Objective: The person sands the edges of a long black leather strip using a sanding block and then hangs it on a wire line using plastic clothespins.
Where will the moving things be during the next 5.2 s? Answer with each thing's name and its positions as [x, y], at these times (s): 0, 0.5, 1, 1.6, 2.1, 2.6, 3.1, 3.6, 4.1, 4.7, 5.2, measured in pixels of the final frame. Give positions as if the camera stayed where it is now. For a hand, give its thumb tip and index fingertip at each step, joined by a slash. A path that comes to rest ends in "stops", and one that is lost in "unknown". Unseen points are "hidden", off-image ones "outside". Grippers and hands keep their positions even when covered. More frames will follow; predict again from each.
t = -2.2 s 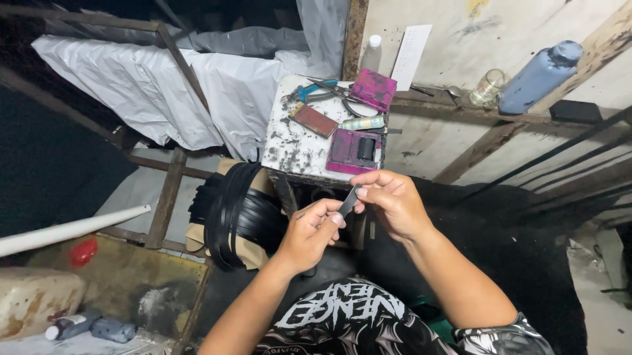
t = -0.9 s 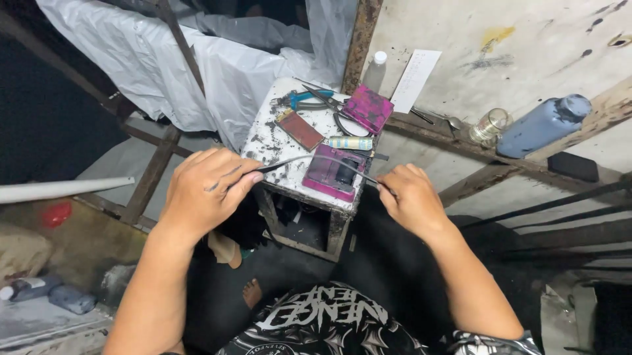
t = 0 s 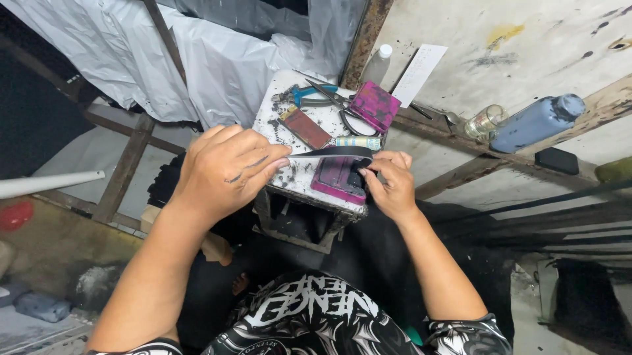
long black leather strip: [331, 152] [292, 134] [291, 150] [314, 161] [330, 163] [335, 166] [354, 172] [357, 172] [363, 174] [370, 178] [378, 183]
left hand: [283, 153]/[289, 153] [230, 128]/[231, 130] [223, 129]/[226, 126] [283, 160]/[287, 145] [310, 160]/[311, 158] [320, 162]/[322, 162] [341, 168]/[342, 170] [347, 170]/[350, 171] stops
right hand: [363, 168]/[366, 168] [353, 167]/[352, 164] [355, 170]/[354, 172] [359, 172]/[361, 176] [360, 172]/[361, 174] [371, 174]/[373, 177] [393, 181]/[395, 185] [402, 183]/[405, 189] [415, 188]/[419, 195] [445, 200]/[448, 207] [476, 216]/[475, 218]

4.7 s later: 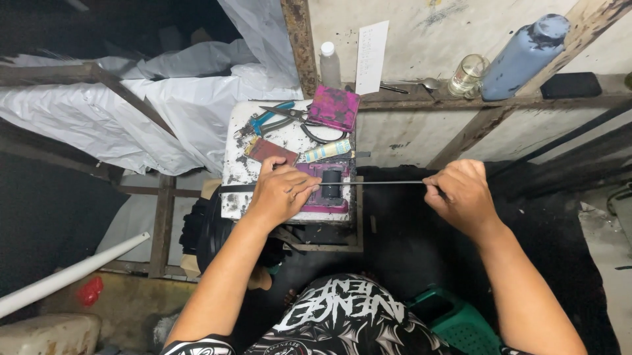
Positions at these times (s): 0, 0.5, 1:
long black leather strip: [341, 183] [352, 185] [367, 187]
right hand: [425, 181]/[432, 187] [469, 186]/[467, 189] [518, 196]/[512, 200]

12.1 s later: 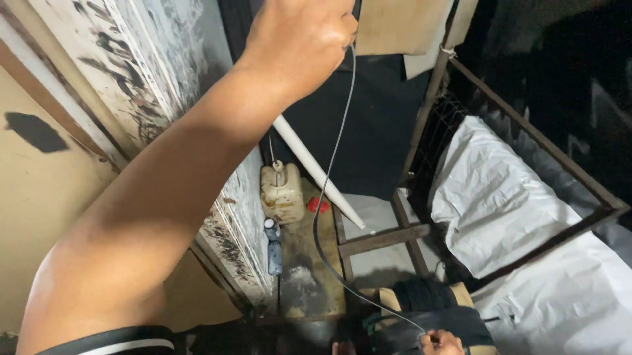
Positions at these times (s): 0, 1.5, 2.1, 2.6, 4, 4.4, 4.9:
long black leather strip: [318, 212] [361, 86] [361, 60] [343, 43] outside outside outside
left hand: [319, 24]/[327, 46] outside outside outside outside outside outside
right hand: [423, 336]/[427, 333] [370, 5]/[380, 22] outside outside outside outside outside

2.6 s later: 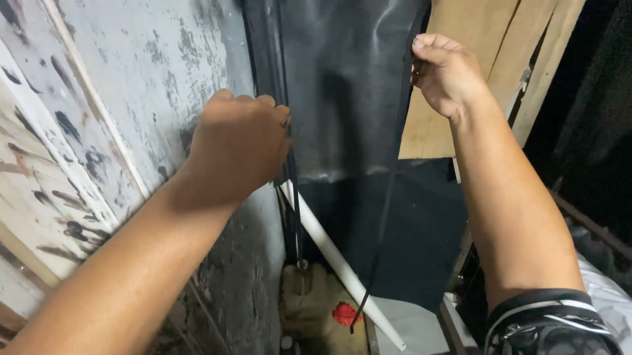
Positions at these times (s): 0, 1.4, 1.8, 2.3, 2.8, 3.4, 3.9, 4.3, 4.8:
long black leather strip: [391, 187] [337, 96] [337, 84] [335, 80] [330, 77] [327, 74] [322, 72] [320, 73] [304, 74]
left hand: [273, 129]/[262, 147] outside outside outside outside outside outside outside outside
right hand: [415, 43]/[414, 48] [322, 28]/[319, 31] [319, 18]/[317, 20] [311, 9]/[309, 5] [300, 6]/outside outside outside outside outside

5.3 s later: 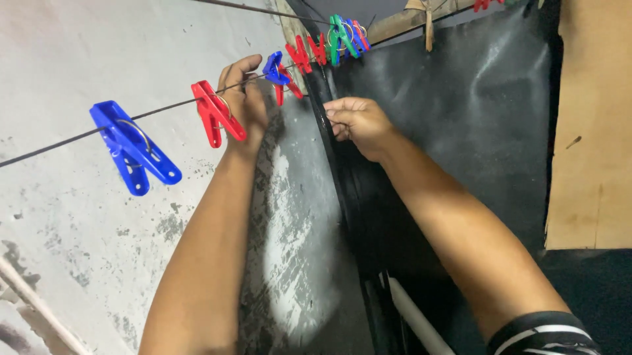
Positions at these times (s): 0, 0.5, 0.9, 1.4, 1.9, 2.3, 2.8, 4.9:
long black leather strip: [349, 212] [337, 220] [343, 216] [337, 217] [333, 220] [334, 229] [324, 242] hidden
red plastic clothespin: [299, 55] [299, 55] [299, 55] [298, 55] [295, 55] [286, 60] [286, 60] hidden
left hand: [246, 87]/[258, 60] [264, 82]/[273, 61] [288, 77]/[282, 37] [279, 65]/[291, 49] [276, 69]/[291, 49] [269, 76]/[270, 54] [265, 95]/[266, 73] [415, 343]/outside
right hand: [328, 115]/[321, 110] [327, 120]/[318, 114] [333, 141]/[321, 135] [333, 154]/[319, 151] [336, 163]/[320, 156] [334, 169]/[320, 162] [301, 119]/[302, 69] unknown

